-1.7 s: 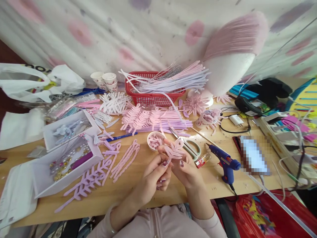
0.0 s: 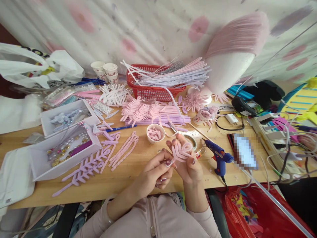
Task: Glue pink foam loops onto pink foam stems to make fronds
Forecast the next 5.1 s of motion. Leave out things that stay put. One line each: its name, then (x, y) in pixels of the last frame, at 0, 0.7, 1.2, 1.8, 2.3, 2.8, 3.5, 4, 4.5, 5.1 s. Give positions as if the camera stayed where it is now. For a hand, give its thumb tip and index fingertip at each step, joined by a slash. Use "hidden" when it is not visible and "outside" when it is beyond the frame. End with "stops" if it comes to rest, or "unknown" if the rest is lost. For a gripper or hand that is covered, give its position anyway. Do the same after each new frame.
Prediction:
pink frond on a stem: (180, 153) (178, 153) (173, 148) (171, 144) (171, 144) (171, 144) (165, 141) (165, 143) (165, 141) (168, 140)
left hand: (172, 160)/(172, 167) (171, 160)/(171, 167) (167, 157)/(167, 163) (165, 153)/(165, 160) (165, 155)/(164, 161) (165, 155)/(164, 161) (162, 151)/(163, 157) (164, 157)/(161, 160) (163, 156)/(162, 160) (162, 154)/(163, 159)
right hand: (191, 159)/(176, 138) (188, 165)/(171, 135) (182, 159)/(174, 141) (174, 152)/(175, 151) (174, 152)/(175, 151) (173, 152)/(174, 151) (202, 158)/(196, 171) unknown

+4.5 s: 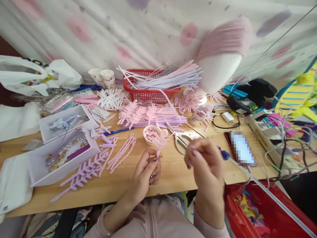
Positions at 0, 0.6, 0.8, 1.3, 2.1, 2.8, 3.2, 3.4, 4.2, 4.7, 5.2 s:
pink frond on a stem: (160, 141) (164, 139) (164, 139) (161, 138) (162, 145) (152, 139) (156, 140) (155, 141) (156, 140) (156, 140) (149, 136)
blue hot glue gun: (223, 154) (223, 154) (223, 154) (223, 154) (216, 151) (184, 170) (183, 171) (183, 171) (184, 171) (183, 169) (220, 156)
left hand: (159, 155)/(159, 159) (159, 154)/(160, 159) (158, 154)/(159, 159) (158, 152)/(159, 156) (161, 157)/(158, 165) (152, 156)/(153, 162) (155, 158)/(155, 164) (155, 157)/(155, 162) (156, 158)/(156, 163) (156, 157)/(156, 163) (150, 153)/(150, 158)
right hand: (182, 150)/(181, 148) (166, 145)/(167, 147) (166, 145)/(167, 147) (171, 145)/(168, 149) (208, 149)/(212, 152) (174, 174)/(175, 173) (172, 173)/(177, 175) (172, 173)/(178, 175) (173, 172)/(182, 177) (172, 171)/(179, 175) (211, 151)/(208, 157)

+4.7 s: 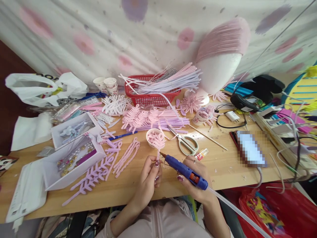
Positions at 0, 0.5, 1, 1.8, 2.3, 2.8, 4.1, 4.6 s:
pink frond on a stem: (158, 143) (151, 140) (133, 135) (124, 137) (140, 133) (154, 136) (137, 136) (138, 136)
blue hot glue gun: (186, 172) (225, 158) (219, 151) stops
short pink loop piece: hidden hidden hidden hidden (151, 151) (162, 158) (162, 153) (163, 153)
left hand: (159, 160)/(159, 166) (152, 156)/(153, 161) (140, 149)/(141, 155) (126, 152)/(130, 157) (142, 148)/(144, 158) (158, 150)/(156, 162) (155, 148)/(153, 156) (156, 147)/(154, 155)
right hand: (175, 174)/(183, 178) (215, 153)/(212, 159) unknown

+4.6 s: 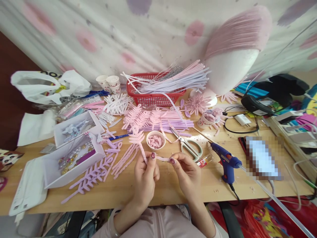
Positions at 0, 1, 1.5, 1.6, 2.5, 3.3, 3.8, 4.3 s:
pink frond on a stem: (137, 139) (159, 139) (160, 139) stops
short pink loop piece: (163, 159) (160, 146) stops
left hand: (155, 153)/(153, 160) (156, 154)/(160, 163) (158, 156)/(161, 164) (158, 156)/(161, 164) (159, 157)/(161, 166) (158, 158)/(161, 166) stops
right hand: (171, 159)/(170, 161) (168, 145)/(167, 147) (168, 144)/(168, 146) (168, 144)/(168, 146) (168, 144)/(168, 148) (169, 147)/(168, 148) stops

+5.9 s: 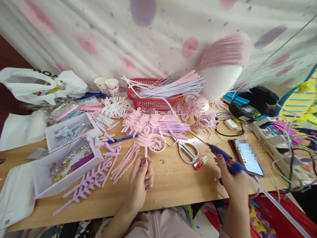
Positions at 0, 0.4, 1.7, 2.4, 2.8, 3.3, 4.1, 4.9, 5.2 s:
pink frond on a stem: (146, 141) (155, 142) (158, 142) (154, 142) (141, 139) (145, 140) (133, 140) stops
blue hot glue gun: (227, 161) hidden (189, 172) (198, 170) (227, 159) (222, 162) stops
left hand: (149, 158)/(150, 164) (156, 161)/(156, 169) (156, 161)/(158, 169) (153, 161)/(153, 169) (147, 158)/(146, 166) (149, 157)/(148, 165) (134, 158)/(137, 168) stops

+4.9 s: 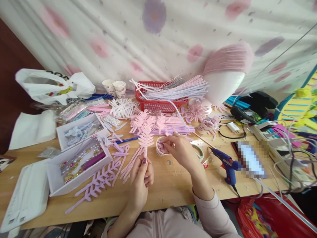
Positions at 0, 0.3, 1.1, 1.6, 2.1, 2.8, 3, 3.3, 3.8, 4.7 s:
pink frond on a stem: (146, 141) (145, 140) (146, 130) (153, 128) (157, 131) (157, 139) (157, 140) (157, 140) (155, 142) (152, 141)
short pink loop piece: hidden (168, 135) (168, 136) (167, 144) (168, 160) (166, 165) (165, 167) (165, 167) (165, 165) (165, 159)
left hand: (147, 157)/(149, 167) (148, 157)/(149, 167) (160, 148)/(156, 150) (164, 144)/(162, 147) (168, 150)/(164, 160) (163, 160)/(161, 171) (162, 160)/(161, 173) (163, 161)/(161, 174) (163, 161)/(161, 172) (161, 159)/(160, 167)
right hand: (167, 143)/(162, 144) (172, 137)/(170, 138) (169, 139)/(168, 141) (169, 143)/(168, 144) (171, 164)/(170, 164) (170, 165)/(168, 167) (171, 165)/(167, 168) (172, 166)/(169, 168) (170, 163)/(167, 166) (170, 160)/(172, 173)

